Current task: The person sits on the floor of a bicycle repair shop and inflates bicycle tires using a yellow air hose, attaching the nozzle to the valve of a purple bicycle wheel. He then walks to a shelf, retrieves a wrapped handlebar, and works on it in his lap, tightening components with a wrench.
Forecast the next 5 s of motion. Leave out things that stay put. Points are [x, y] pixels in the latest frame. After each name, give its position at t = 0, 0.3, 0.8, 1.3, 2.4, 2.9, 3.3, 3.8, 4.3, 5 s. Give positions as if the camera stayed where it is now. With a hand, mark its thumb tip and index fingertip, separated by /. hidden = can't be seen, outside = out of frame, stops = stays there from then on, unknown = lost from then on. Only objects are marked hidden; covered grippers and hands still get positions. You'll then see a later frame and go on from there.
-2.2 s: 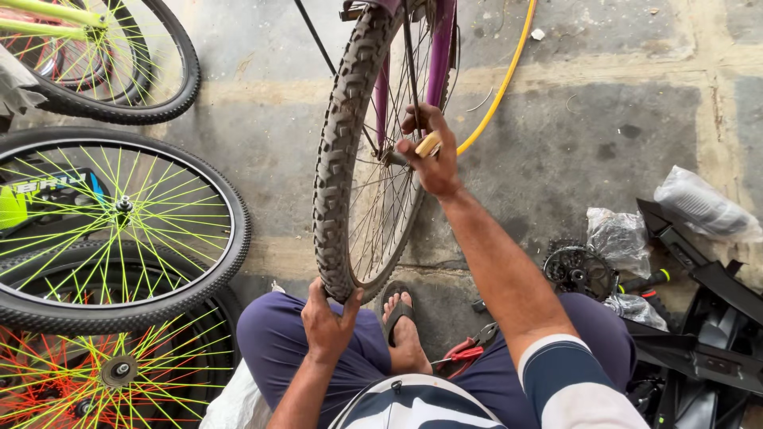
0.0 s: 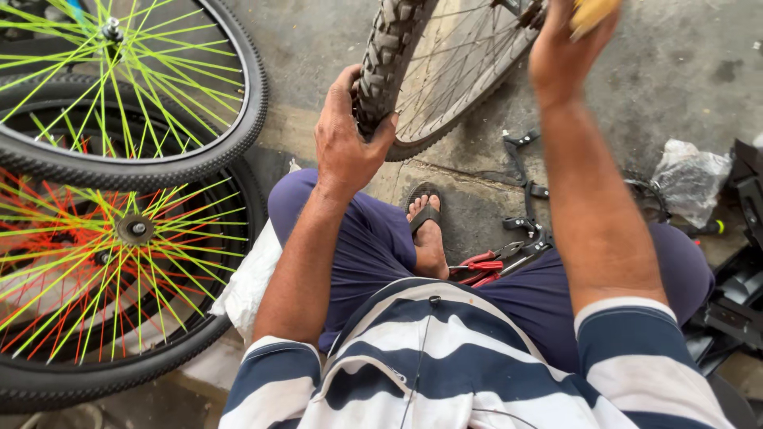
yellow air hose with brass nozzle: [593, 14] [582, 89] [511, 101] [512, 116] [594, 60] [709, 105] [686, 101] [720, 110] [720, 48] [589, 115]
purple bicycle: [441, 60] [451, 63] [448, 58] [437, 73] outside outside outside outside outside [490, 74]
left hand: [391, 117]/[357, 68] [402, 109]/[361, 58] [392, 89]/[351, 53] [388, 105]/[347, 66] [399, 102]/[368, 87] [468, 116]/[482, 118] [513, 124]/[517, 124] [499, 127]/[505, 127] [500, 124]/[498, 128] [491, 164]/[468, 123]
right hand: outside [470, 135]/[483, 132] [442, 209]/[436, 191] [453, 236]/[442, 200] [580, 166]/[591, 134] outside outside outside [574, 127]/[571, 122] [465, 144]/[470, 138]

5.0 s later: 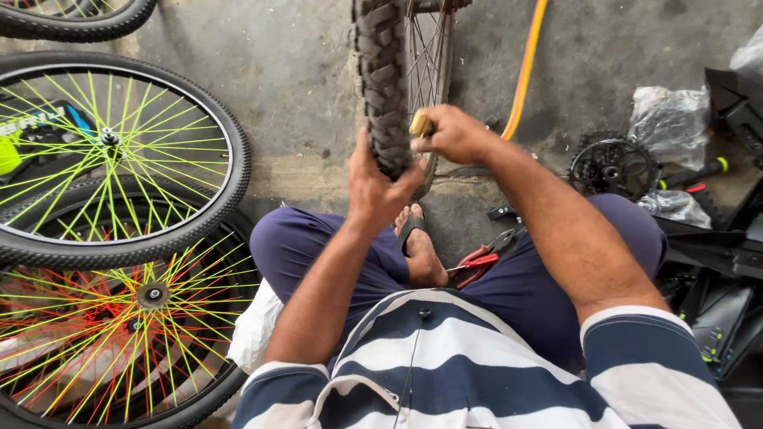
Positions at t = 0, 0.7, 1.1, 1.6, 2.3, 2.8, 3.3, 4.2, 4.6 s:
yellow air hose with brass nozzle: [522, 86] [484, 88] [481, 90] [483, 95] [487, 71] [491, 32] [484, 44] [483, 6] [480, 149]
purple bicycle: [396, 77] [376, 92] [376, 99] [379, 106] [388, 64] [396, 28] [395, 42] [432, 56] [430, 61]
left hand: [425, 159]/[393, 127] [398, 189]/[377, 121] [401, 192]/[382, 125] [402, 197]/[383, 128] [406, 184]/[391, 131] [411, 175]/[399, 139] [416, 174]/[403, 142] [406, 107]/[436, 99] [418, 92]/[445, 95]
right hand: [415, 146]/[419, 139] [395, 174]/[384, 167] [396, 176]/[386, 169] [400, 178]/[391, 173] [408, 171]/[402, 170] [407, 165]/[399, 164] [414, 162]/[402, 160] [431, 126]/[424, 120] [476, 107]/[479, 90]

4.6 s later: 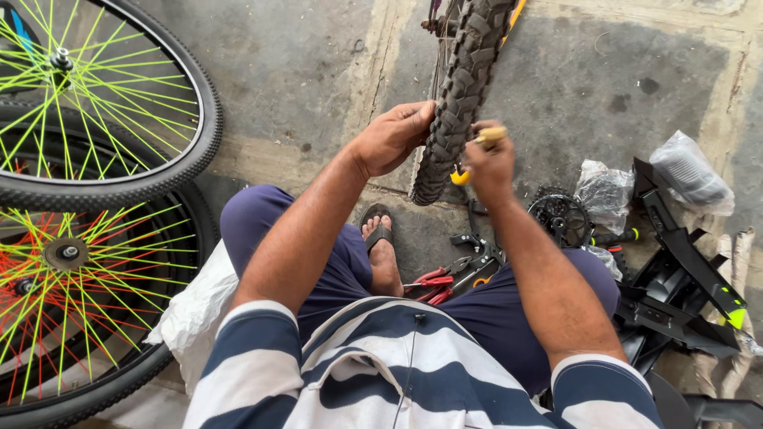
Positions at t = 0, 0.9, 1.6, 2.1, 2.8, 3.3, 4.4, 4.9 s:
yellow air hose with brass nozzle: [460, 179] [495, 172] [561, 184] [545, 162] [535, 152] [577, 194] [585, 203] [574, 151]
purple bicycle: [459, 83] [460, 89] outside stops
left hand: [428, 111]/[449, 121] [444, 118]/[454, 135] [368, 132]/[363, 118] [378, 126]/[367, 119] [382, 133]/[371, 121] [408, 143]/[399, 86] [379, 59]/[360, 45] [349, 36]/[334, 31]
right hand: [465, 141]/[471, 127] [528, 118]/[536, 117] [740, 237]/[737, 245] [742, 214]/[734, 223] [737, 209]/[732, 218] [753, 224]/[751, 226] outside/[755, 249] outside/[755, 262]

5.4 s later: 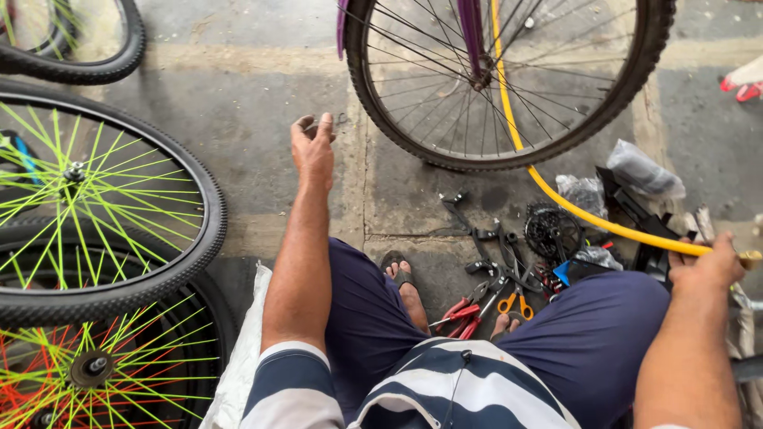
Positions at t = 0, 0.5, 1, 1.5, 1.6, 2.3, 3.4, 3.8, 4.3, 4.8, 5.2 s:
yellow air hose with brass nozzle: [553, 195] [519, 199] [513, 197] [512, 194] [511, 194] [513, 195] [508, 194] [505, 191] [505, 190] [500, 183] [501, 185]
left hand: [327, 109]/[312, 110] [326, 117]/[309, 118] [323, 117]/[308, 117] [331, 117]/[315, 118] [331, 117]/[314, 119] [336, 123]/[322, 124] [337, 127]/[328, 128] [339, 124]/[328, 125] stops
right hand: [741, 220]/[720, 228] [658, 213]/[658, 221] [649, 212]/[646, 220] [652, 210]/[648, 217] [652, 212]/[649, 218] [652, 213]/[650, 219] [650, 213]/[648, 220] [644, 207]/[643, 215] [644, 204]/[642, 209] stops

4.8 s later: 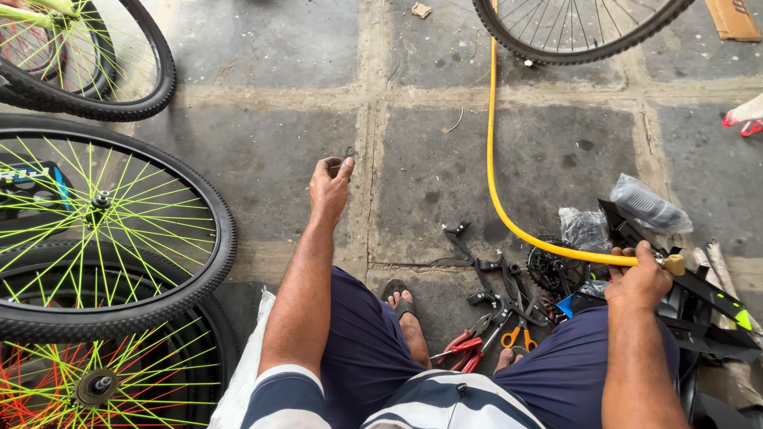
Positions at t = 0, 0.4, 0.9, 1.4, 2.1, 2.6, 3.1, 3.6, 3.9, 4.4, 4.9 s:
left hand: [351, 159]/[338, 161] [351, 160]/[339, 161] [337, 136]/[343, 144] [327, 132]/[336, 141] [357, 163]/[331, 150] [468, 163]/[439, 108] [387, 212]/[371, 197] [385, 227]/[367, 207] [394, 226]/[374, 209] stops

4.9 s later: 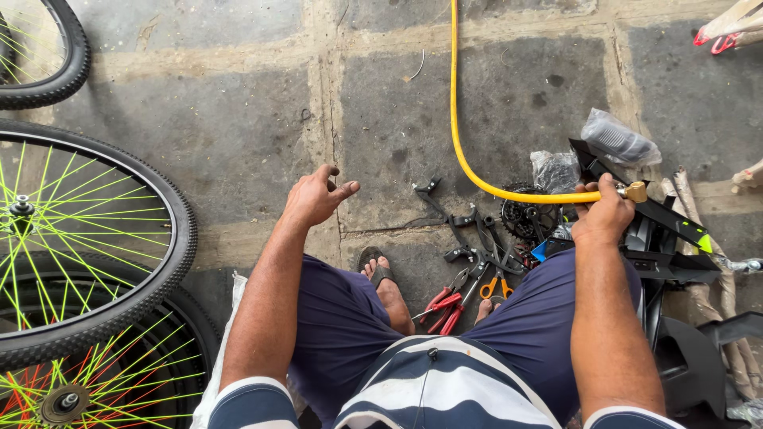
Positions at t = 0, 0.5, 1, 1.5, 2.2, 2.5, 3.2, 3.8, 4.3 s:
yellow air hose with brass nozzle: [466, 169] [466, 168] [467, 168] [467, 148] [488, 162] [488, 161] [487, 161] [497, 152] [486, 146]
left hand: [357, 186]/[332, 174] [356, 186]/[331, 173] [353, 177]/[330, 164] [358, 137]/[342, 125] [424, 83]/[399, 75] [410, 87]/[385, 80] [330, 101]/[307, 96] [317, 156]/[294, 146] [345, 166]/[319, 143]
right hand: [609, 170]/[609, 176] [608, 168]/[609, 175] [604, 168]/[609, 174] [673, 151]/[654, 153] [707, 170]/[671, 153] [716, 167]/[679, 158] [706, 144]/[669, 134] [717, 160]/[681, 147] [703, 80]/[668, 71]

